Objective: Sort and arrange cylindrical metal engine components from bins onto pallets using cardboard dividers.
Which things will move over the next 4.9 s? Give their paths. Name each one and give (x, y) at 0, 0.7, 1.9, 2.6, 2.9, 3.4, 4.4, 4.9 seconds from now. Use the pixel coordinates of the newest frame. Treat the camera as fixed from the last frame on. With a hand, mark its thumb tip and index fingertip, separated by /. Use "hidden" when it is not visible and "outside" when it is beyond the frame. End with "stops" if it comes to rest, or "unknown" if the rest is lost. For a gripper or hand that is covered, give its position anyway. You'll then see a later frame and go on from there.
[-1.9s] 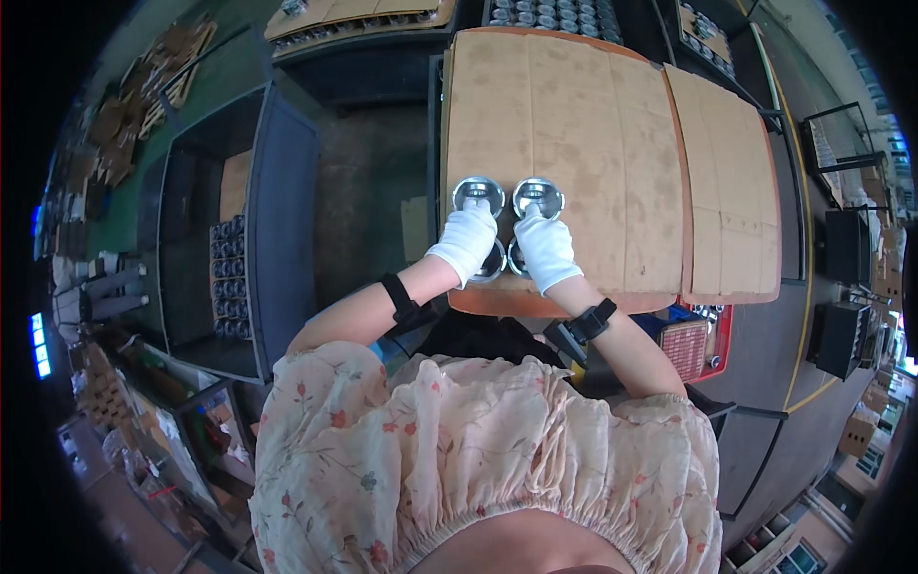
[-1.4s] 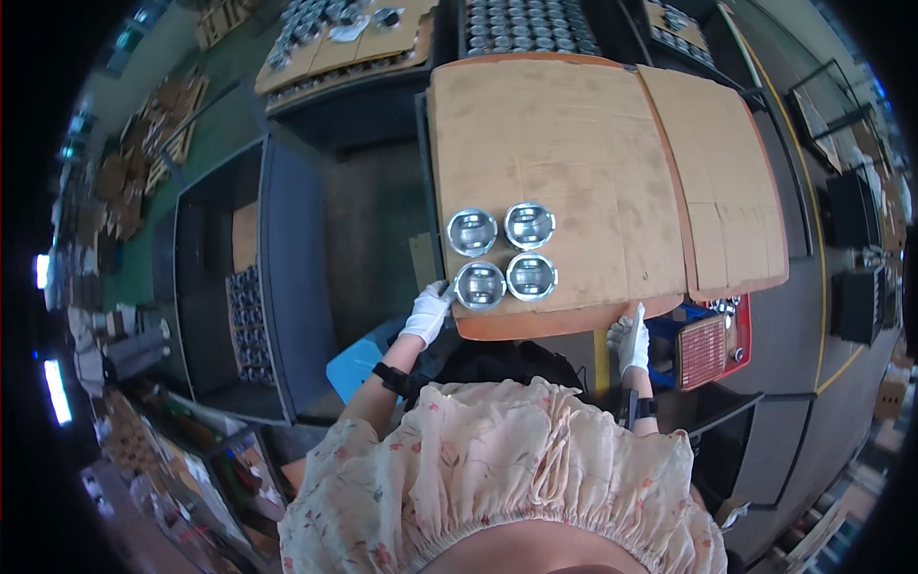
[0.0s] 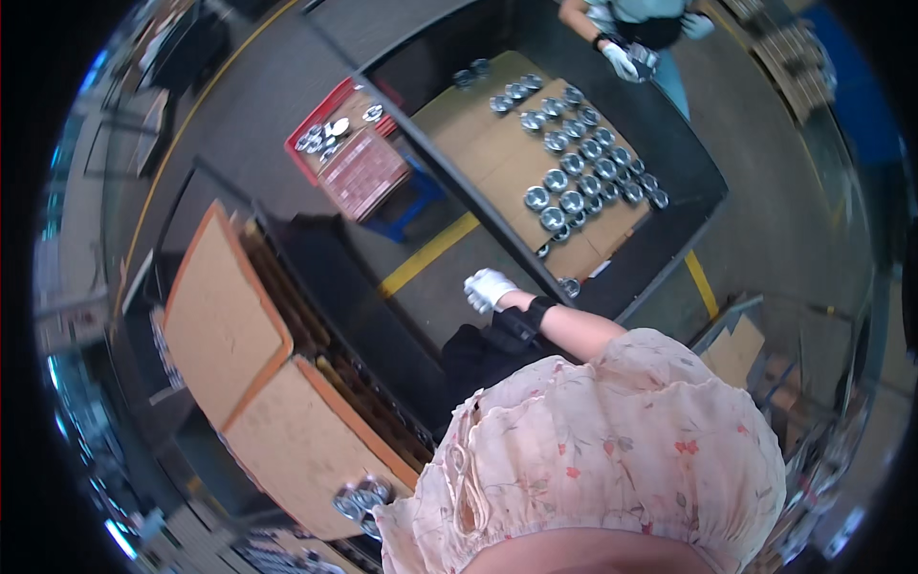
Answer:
pair of metal pistons: (545, 208) (545, 208) (541, 213) (365, 454) (355, 568) (342, 514) (343, 528) (343, 528)
pair of metal pistons: (564, 191) (564, 191) (612, 223) (499, 260) (377, 336) (283, 471) (319, 507) (319, 507)
left hand: (391, 422)/(394, 426) (531, 208)/(525, 209) (548, 216)/(543, 217) (371, 451)/(366, 446) (357, 570)/(353, 567) (343, 518)/(339, 514) (363, 545)/(355, 541) (427, 367)/(422, 357)
right hand: (474, 278)/(481, 285) (590, 221)/(589, 215) (606, 218)/(603, 223) (505, 261)/(490, 253) (369, 338)/(364, 344) (288, 482)/(287, 480) (310, 495)/(305, 495) (511, 266)/(500, 262)

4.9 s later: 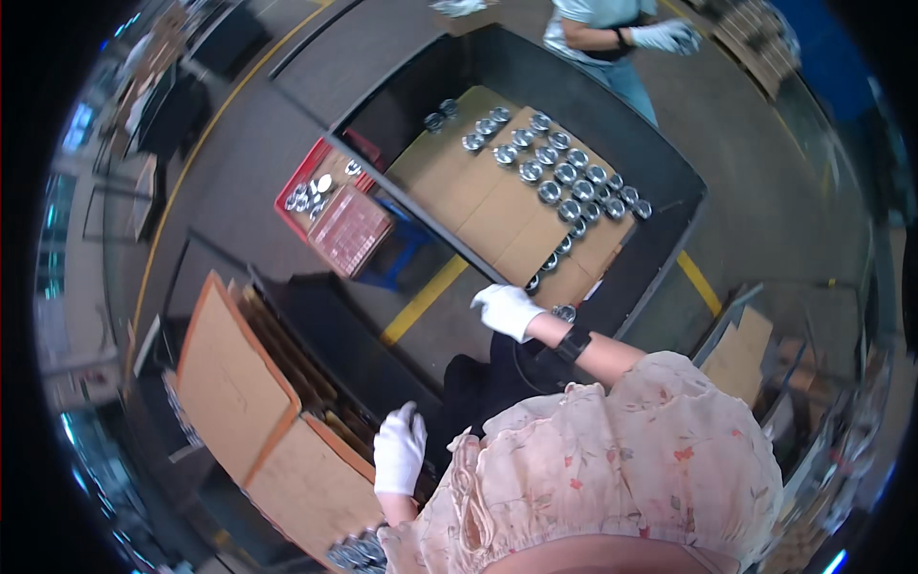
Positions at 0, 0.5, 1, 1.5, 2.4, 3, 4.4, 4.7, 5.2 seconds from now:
pair of metal pistons: (518, 162) (518, 162) (518, 162) (514, 164) (507, 199) (373, 484) (351, 562) (353, 562) outside
pair of metal pistons: (559, 201) (559, 201) (549, 200) (558, 211) (577, 271) (499, 277) (314, 556) (325, 556) (325, 569)
left hand: (419, 418)/(414, 408) (494, 234)/(493, 232) (501, 166)/(504, 159) (503, 161)/(511, 154) (513, 199)/(509, 200) (385, 489)/(374, 480) (345, 564)/(344, 563) (347, 563)/(347, 562) outside
right hand: (487, 310)/(477, 307) (574, 249)/(571, 243) (555, 211)/(548, 201) (556, 217)/(553, 214) (580, 283)/(577, 272) (512, 274)/(497, 270) (314, 554)/(311, 550) (328, 556)/(328, 550) (294, 518)/(291, 520)

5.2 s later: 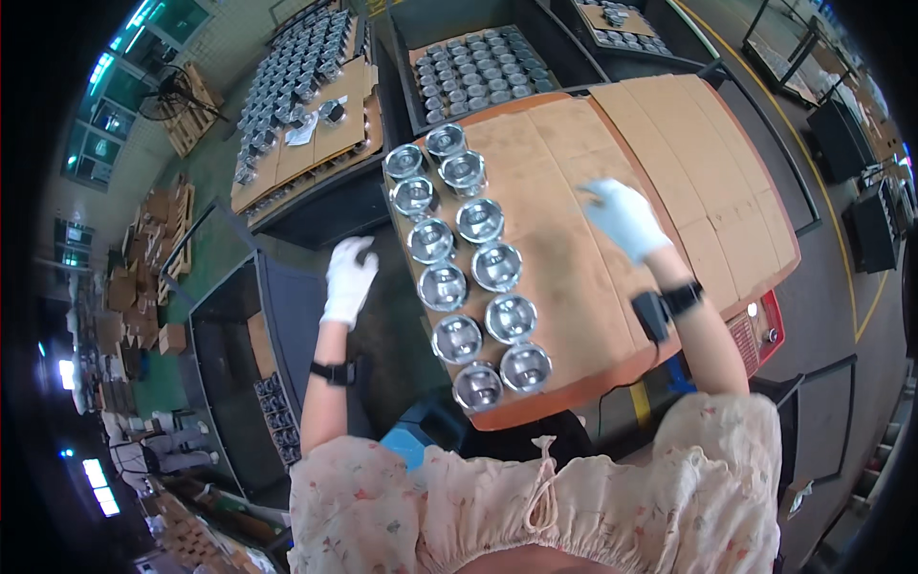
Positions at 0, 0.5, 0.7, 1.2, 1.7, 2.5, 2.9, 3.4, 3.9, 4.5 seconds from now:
pair of metal pistons: (409, 179) (409, 179) (409, 179) (409, 179) (415, 174) (420, 180) (433, 193) stops
pair of metal pistons: hidden hidden hidden hidden hidden hidden hidden (679, 472) (679, 472) (655, 454)
left hand: (376, 256)/(373, 241) (460, 163)/(476, 149) (467, 157)/(466, 153) (466, 170)/(463, 168) (423, 186)/(431, 175) (427, 184)/(431, 179) (389, 256)/(389, 233) (649, 473)/(647, 455) (686, 487)/(685, 484) (651, 453)/(652, 456)
right hand: (595, 209)/(587, 192) (676, 451)/(676, 442) (654, 482)/(656, 474) (657, 460)/(658, 452) (654, 452)/(655, 444) (646, 451)/(647, 445) (611, 480)/(609, 478) (626, 501)/(623, 496) (632, 501)/(640, 501) (636, 471)/(630, 474)

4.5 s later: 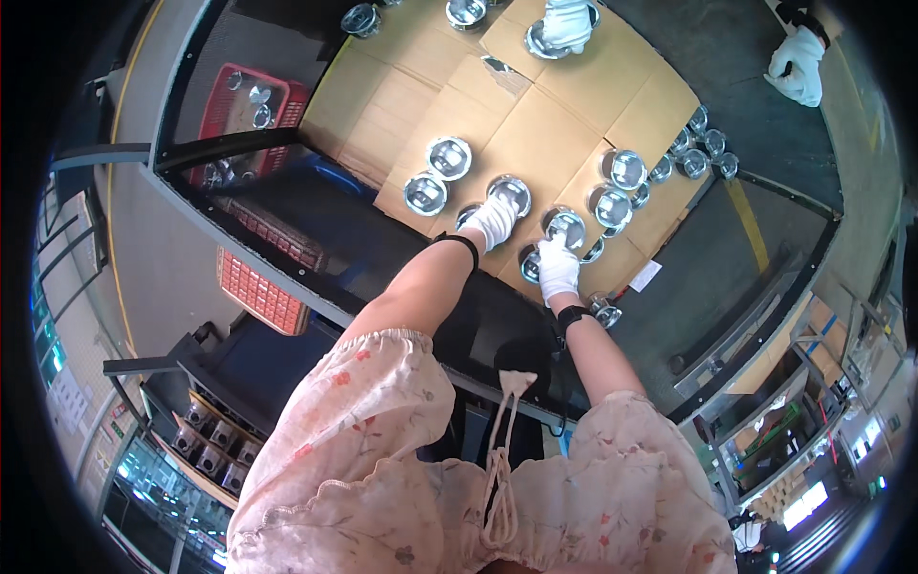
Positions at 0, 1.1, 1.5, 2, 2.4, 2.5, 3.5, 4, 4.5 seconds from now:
pair of metal pistons: (492, 210) outside (405, 571) (412, 573) outside stops
pair of metal pistons: (552, 245) (398, 566) (365, 569) outside stops
pair of metal pistons: hidden hidden hidden hidden (546, 389) (546, 389) (528, 239) (547, 290) outside
pair of metal pistons: (617, 188) (617, 188) (617, 188) (617, 188) (617, 188) (617, 188) (608, 186) (635, 293) (610, 496)
left hand: (493, 220)/(500, 203) outside (403, 568)/(402, 566) (406, 569)/(402, 567) outside (461, 568)/(456, 558) (536, 251)/(538, 231) (564, 287)/(552, 277) outside
right hand: (536, 241)/(548, 233) outside/(395, 570) (368, 573)/(368, 569) outside (449, 500)/(438, 487) (526, 460)/(510, 443) (601, 189)/(597, 179) (626, 279)/(620, 261) (601, 427)/(587, 406)

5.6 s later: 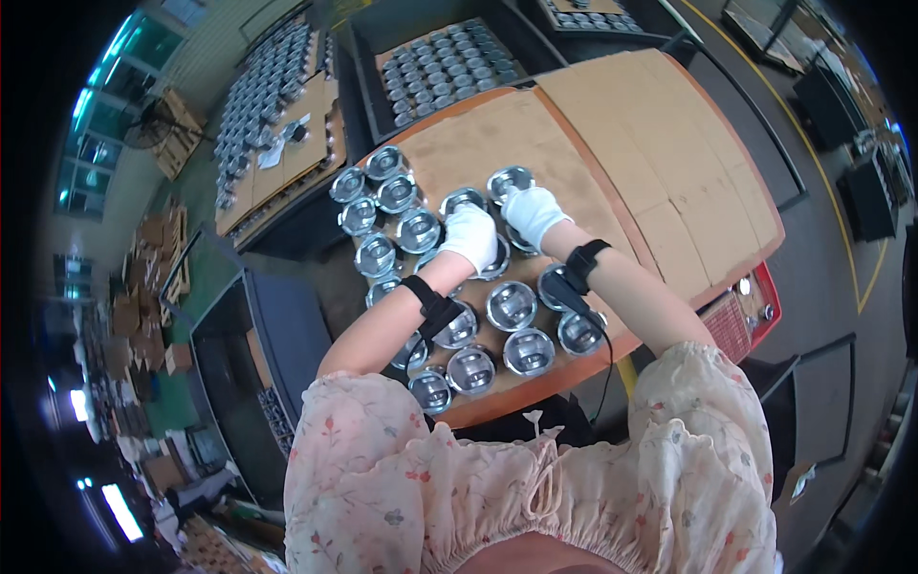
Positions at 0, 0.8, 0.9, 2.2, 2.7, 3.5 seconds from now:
pair of metal pistons: (692, 435) (692, 435) (692, 435) (691, 437) (706, 464) (422, 137)
pair of metal pistons: (670, 452) (670, 452) (670, 452) (650, 466) (633, 541) (722, 301)
left hand: (490, 238)/(473, 228) (644, 498)/(653, 490) (650, 497)/(658, 490) (688, 443)/(692, 438) (704, 473)/(712, 466) (430, 138)/(430, 136)
right hand: (513, 212)/(515, 205) (645, 495)/(646, 487) (643, 497)/(645, 489) (657, 462)/(651, 459) (646, 537)/(649, 533) (737, 318)/(729, 294)

